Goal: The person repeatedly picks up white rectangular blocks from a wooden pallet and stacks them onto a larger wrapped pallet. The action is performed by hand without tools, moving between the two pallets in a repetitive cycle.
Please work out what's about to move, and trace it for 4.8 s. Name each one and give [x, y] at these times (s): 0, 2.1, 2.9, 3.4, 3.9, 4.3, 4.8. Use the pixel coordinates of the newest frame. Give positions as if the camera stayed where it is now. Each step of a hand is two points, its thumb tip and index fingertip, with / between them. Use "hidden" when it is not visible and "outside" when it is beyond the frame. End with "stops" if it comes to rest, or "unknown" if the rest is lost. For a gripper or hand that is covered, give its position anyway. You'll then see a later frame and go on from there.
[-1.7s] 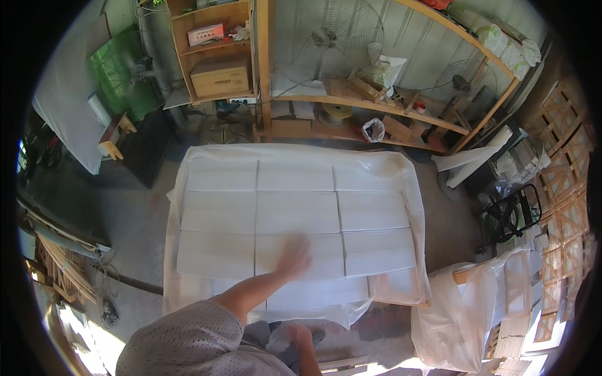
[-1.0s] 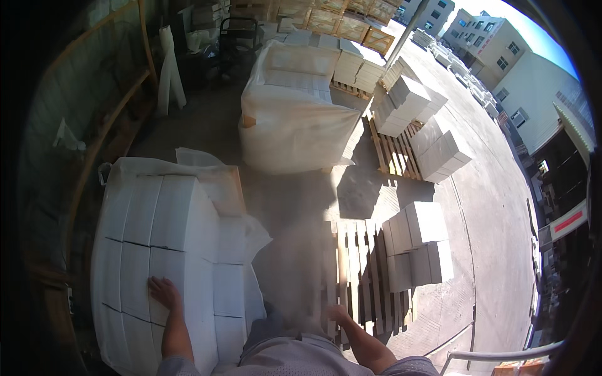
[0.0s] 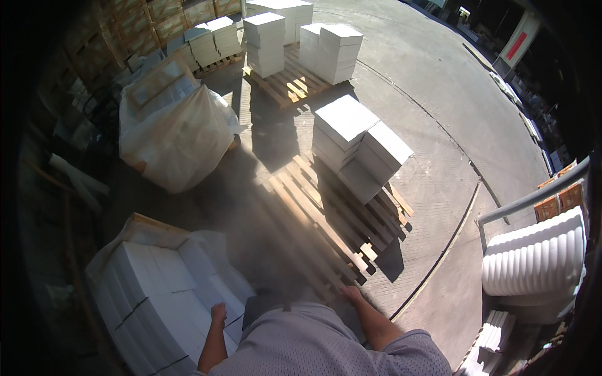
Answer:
white rectangular box: [357, 180] [357, 180] [357, 180] [359, 183] [359, 189] [359, 190] [356, 193]
left hand: [224, 303]/[225, 305] [271, 245]/[270, 248] [336, 183]/[333, 180] [335, 184]/[334, 184] [333, 182]/[333, 188] [334, 180]/[332, 187] [330, 184]/[330, 190]
right hand: [340, 287]/[340, 293] [395, 258]/[392, 264] [375, 195]/[370, 200] [376, 189]/[371, 194] [379, 200]/[380, 199] [380, 193]/[376, 193] [384, 197]/[378, 198]

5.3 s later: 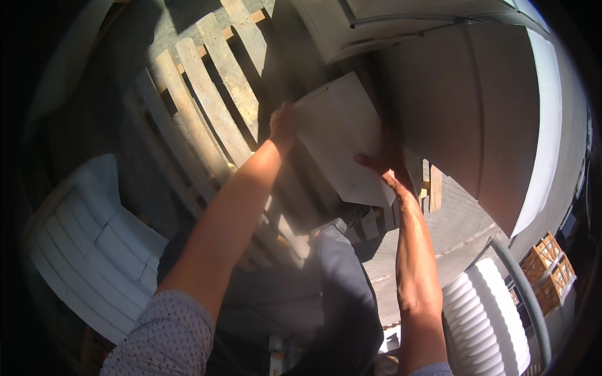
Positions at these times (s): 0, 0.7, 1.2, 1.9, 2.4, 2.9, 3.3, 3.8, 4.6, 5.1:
white rectangular box: [343, 139] [306, 181] [207, 280] [90, 295] [78, 259] [83, 221] [83, 220] [88, 216] [90, 202] [90, 200]
left hand: [287, 98]/[293, 111] [266, 178]/[283, 173] [199, 276]/[213, 267] [121, 294]/[117, 283] [111, 261]/[110, 247] [113, 191]/[112, 183] [107, 190]/[97, 196] [104, 198]/[102, 189] [99, 211]/[100, 199] [97, 211]/[100, 203]
right hand: [361, 158]/[379, 126] [308, 216]/[343, 181] [200, 309]/[201, 274] [94, 305]/[76, 286] [74, 261]/[74, 259] [69, 222]/[76, 227] [72, 213]/[79, 220] [79, 212]/[85, 216] [75, 180]/[77, 171] [75, 179]/[77, 172]

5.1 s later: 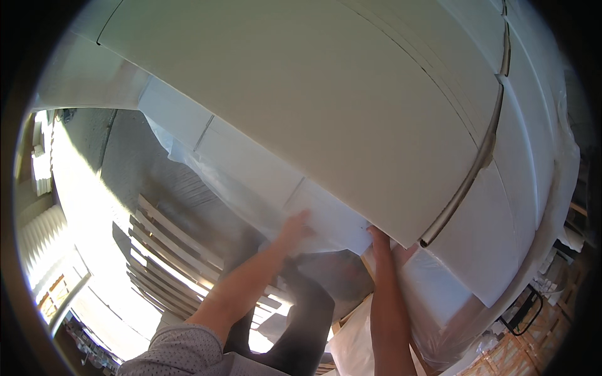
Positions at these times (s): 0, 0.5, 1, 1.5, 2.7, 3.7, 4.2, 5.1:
left hand: [308, 217]/[310, 213] [325, 277]/[336, 265] [456, 136]/[471, 81] [456, 112]/[457, 56] outside [464, 140]/[466, 84] [459, 157]/[466, 98] [285, 77]/[343, 26]
right hand: [371, 228]/[373, 225] [283, 274]/[293, 267] [295, 316]/[296, 312] [279, 296]/[280, 294] [337, 247]/[337, 243] unknown

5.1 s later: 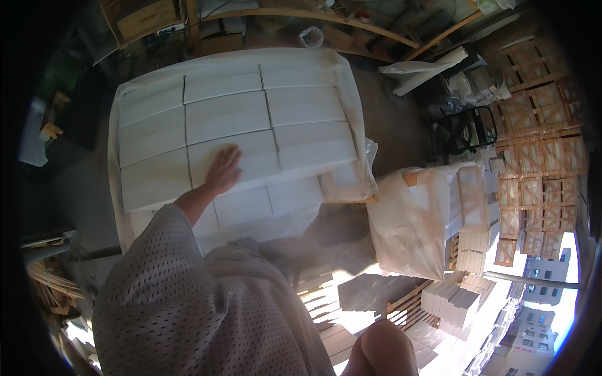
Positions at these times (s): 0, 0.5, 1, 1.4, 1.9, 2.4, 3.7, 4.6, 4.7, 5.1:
left hand: [240, 171]/[240, 152] [239, 172]/[239, 153] [231, 156]/[233, 141] [231, 147]/[231, 131] [242, 234]/[241, 222] [283, 236]/[276, 233] [341, 319]/[337, 316] [354, 337]/[351, 334] [353, 334]/[349, 332] [351, 338]/[346, 338]
right hand: [485, 334]/[501, 315] [426, 285]/[435, 274] [236, 324]/[235, 324] [225, 315]/[227, 315] [246, 325]/[245, 323] [255, 330]/[254, 329] [314, 368]/[307, 362] [334, 371]/[329, 363] stops

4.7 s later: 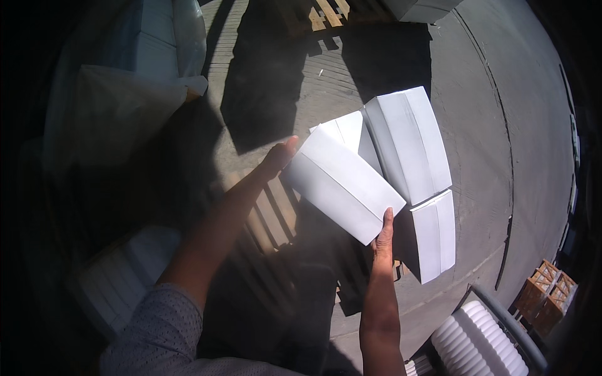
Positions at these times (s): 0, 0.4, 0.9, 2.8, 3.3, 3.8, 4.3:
white rectangular box: [344, 186] [343, 187] [244, 279] [182, 343] [199, 335] [203, 334] [206, 336]
left hand: [298, 145]/[297, 153] [309, 148]/[313, 155] [216, 261]/[226, 261] [199, 347]/[200, 340] [229, 342]/[231, 335] [226, 339]/[227, 336] [225, 349]/[220, 345]
right hand: [393, 208]/[379, 200] [394, 206]/[379, 196] [288, 273]/[290, 265] [158, 308]/[165, 307] [177, 312]/[185, 306] [186, 322]/[189, 316] [184, 317]/[187, 318]

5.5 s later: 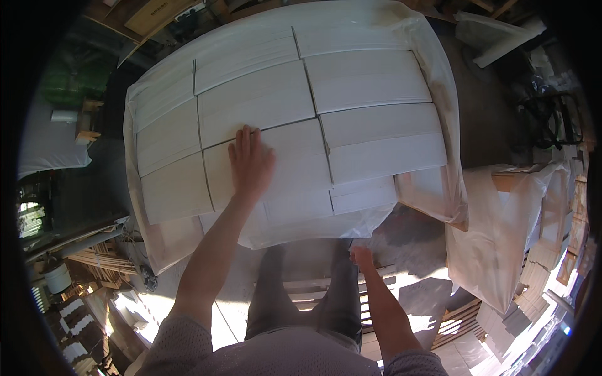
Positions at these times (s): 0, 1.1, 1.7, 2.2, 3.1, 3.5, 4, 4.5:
left hand: [266, 148]/[254, 128] [277, 150]/[259, 132] [269, 128]/[255, 113] [313, 197]/[313, 179] [402, 268]/[396, 265] [392, 293]/[387, 288] [395, 339]/[393, 335] [402, 348]/[401, 344]
right hand: [352, 247]/[351, 251] [347, 254]/[347, 252] [307, 322]/[304, 318] [293, 330]/[290, 326] [305, 348]/[301, 343] [306, 363]/[301, 359] [353, 367]/[348, 360] [364, 365]/[362, 356]

